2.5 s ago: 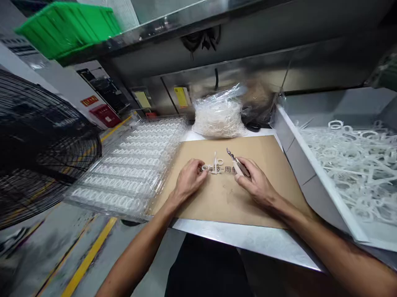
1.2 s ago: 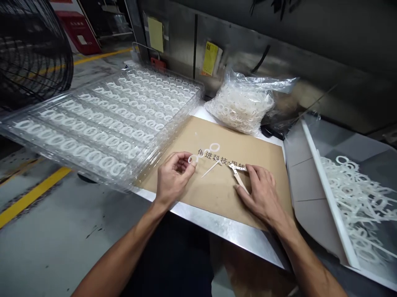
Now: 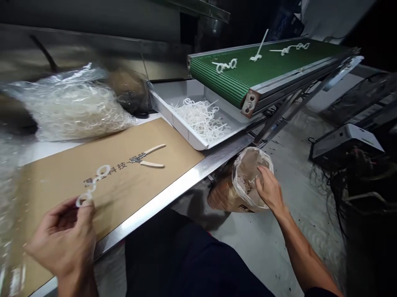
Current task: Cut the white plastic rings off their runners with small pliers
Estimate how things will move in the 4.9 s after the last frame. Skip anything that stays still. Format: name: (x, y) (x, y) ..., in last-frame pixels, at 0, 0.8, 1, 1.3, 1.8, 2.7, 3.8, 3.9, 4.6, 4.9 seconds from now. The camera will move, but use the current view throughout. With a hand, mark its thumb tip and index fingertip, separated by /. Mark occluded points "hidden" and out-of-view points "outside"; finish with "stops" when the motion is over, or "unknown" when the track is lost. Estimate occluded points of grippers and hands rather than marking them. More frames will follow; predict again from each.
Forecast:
small white-handled pliers: (148, 158) (148, 163) (133, 183) (119, 186) (124, 187) (127, 185) (128, 185) (129, 185) (130, 180) (136, 160)
white plastic runner with stem: (94, 185) (109, 182) (108, 183) (105, 181) (108, 179) (110, 178) (112, 178) (113, 178) (109, 183) (106, 182)
white plastic ring: (84, 200) (97, 197) (95, 197) (93, 196) (96, 194) (98, 194) (100, 193) (101, 193) (92, 197) (80, 198)
left hand: (98, 196)/(81, 193) (97, 200)/(94, 197) (95, 200)/(90, 196) (93, 198)/(85, 195) (96, 199)/(89, 194) (98, 198)/(93, 192) (100, 197)/(95, 192) (101, 197)/(96, 191) (91, 199)/(88, 192) (86, 191)/(78, 182)
right hand: (258, 176)/(254, 167) (152, 166)/(148, 161) (138, 182)/(135, 188) (124, 185)/(126, 195) (126, 187)/(134, 196) (129, 185)/(136, 193) (130, 185)/(139, 194) (130, 185)/(139, 195) (134, 179)/(140, 187) (139, 162)/(138, 166)

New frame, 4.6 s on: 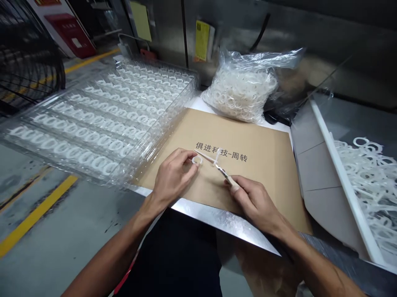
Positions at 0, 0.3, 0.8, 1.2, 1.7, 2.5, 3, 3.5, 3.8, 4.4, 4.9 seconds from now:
small white-handled pliers: (228, 178) (248, 165) (268, 155) (264, 155) (266, 155) (261, 157) (237, 174) (237, 176) (235, 176) (234, 177) (234, 180)
white plastic runner with stem: (210, 159) (210, 156) (220, 153) (228, 150) (238, 147) (230, 153) (226, 151) (226, 154) (225, 155) (225, 159) (230, 160)
white plastic ring: (197, 160) (191, 153) stops
white plastic ring: (220, 152) (224, 152) (224, 158) (224, 163) (225, 162) (226, 160) (217, 158) (217, 161) (215, 162) stops
left hand: (195, 161)/(198, 155) (197, 152)/(199, 142) (233, 153)/(235, 155) (221, 164)/(216, 160) (230, 161)/(230, 158) (222, 161)/(223, 156) (215, 161)/(220, 152) (216, 164)/(220, 156) (215, 165)/(219, 157) (214, 170)/(219, 159) (213, 170)/(214, 161)
right hand: (232, 182)/(227, 190) (250, 171)/(240, 170) (267, 161)/(255, 159) (264, 162)/(254, 160) (266, 162)/(254, 157) (261, 165)/(250, 160) (241, 181)/(234, 186) (240, 183)/(232, 186) (239, 183)/(231, 187) (238, 184)/(230, 189) (235, 184)/(229, 192)

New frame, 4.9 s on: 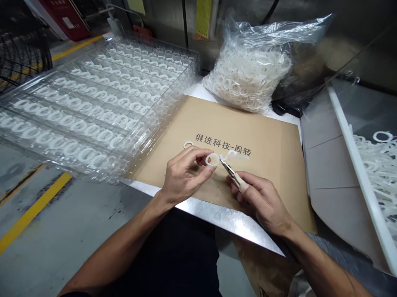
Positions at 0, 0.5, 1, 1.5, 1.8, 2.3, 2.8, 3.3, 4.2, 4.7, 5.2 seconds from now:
small white-handled pliers: (235, 177) (235, 177) (235, 177) (235, 176) (244, 161) (236, 173) (241, 164) stops
white plastic runner with stem: (231, 154) (232, 155) (232, 157) (229, 161) (213, 146) stops
white plastic ring: (213, 160) (213, 160) (213, 161) (215, 161) (210, 157) (220, 179) (235, 187) (233, 182) stops
left hand: (213, 165)/(213, 156) (214, 166)/(214, 157) (214, 166)/(215, 157) (215, 167)/(215, 158) (211, 162)/(212, 153) (224, 188)/(222, 172) (236, 196)/(239, 180) (233, 189)/(231, 178) stops
right hand: (237, 181)/(230, 189) (237, 182)/(228, 187) (236, 181)/(229, 188) (237, 179)/(231, 192) (244, 169)/(238, 167) (235, 184)/(233, 165) (241, 189)/(235, 191) (239, 185)/(232, 190) (236, 186)/(231, 191) (238, 187)/(232, 190) (239, 185)/(232, 189)

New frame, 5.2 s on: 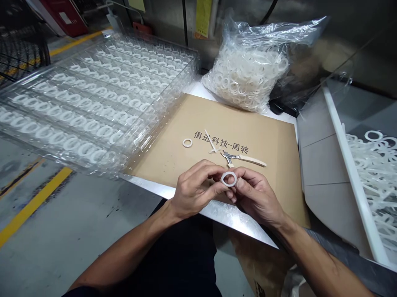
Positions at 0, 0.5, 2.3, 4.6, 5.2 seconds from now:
white plastic ring: (229, 179) (230, 180) (257, 8) hidden hidden
left hand: (231, 185)/(229, 175) (231, 185)/(228, 176) (221, 189)/(228, 186) (175, 166)/(182, 159) (177, 169)/(180, 160)
right hand: (236, 180)/(230, 184) (236, 180)/(231, 187) outside (212, 90)/(210, 95) (343, 184)/(343, 171)

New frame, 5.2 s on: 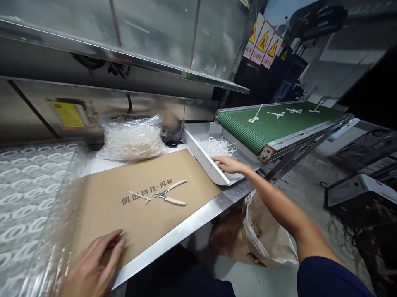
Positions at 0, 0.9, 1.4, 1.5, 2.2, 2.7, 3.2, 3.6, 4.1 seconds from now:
white runner with two rings: hidden hidden hidden hidden hidden hidden hidden (219, 143) (188, 165)
left hand: (124, 243)/(121, 236) (116, 242)/(113, 236) unknown
right hand: (214, 167)/(212, 162) (227, 160)/(226, 157) (228, 167)/(224, 166) (235, 155)/(230, 154) (223, 154)/(226, 148) (225, 148)/(226, 145) (219, 152)/(220, 148) (220, 143)/(219, 138) (194, 168)/(194, 160)

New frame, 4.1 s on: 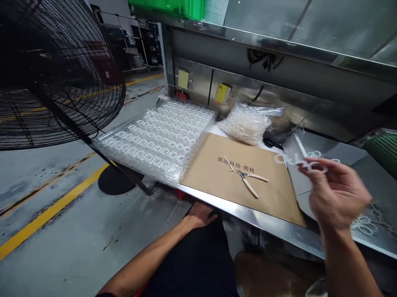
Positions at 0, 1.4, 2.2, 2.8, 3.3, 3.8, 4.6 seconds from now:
white runner with two rings: (300, 161) (233, 177) stops
left hand: (215, 220)/(217, 211) (224, 180)/(221, 175) (222, 181)/(221, 174) (222, 180)/(220, 173) (223, 179)/(220, 174) (223, 181)/(222, 173) (224, 181)/(223, 175)
right hand: (307, 168)/(313, 160) (242, 180)/(241, 174) (242, 184)/(244, 174) (243, 185)/(244, 175) (243, 184)/(244, 176) (244, 184)/(244, 176) (242, 182)/(241, 175)

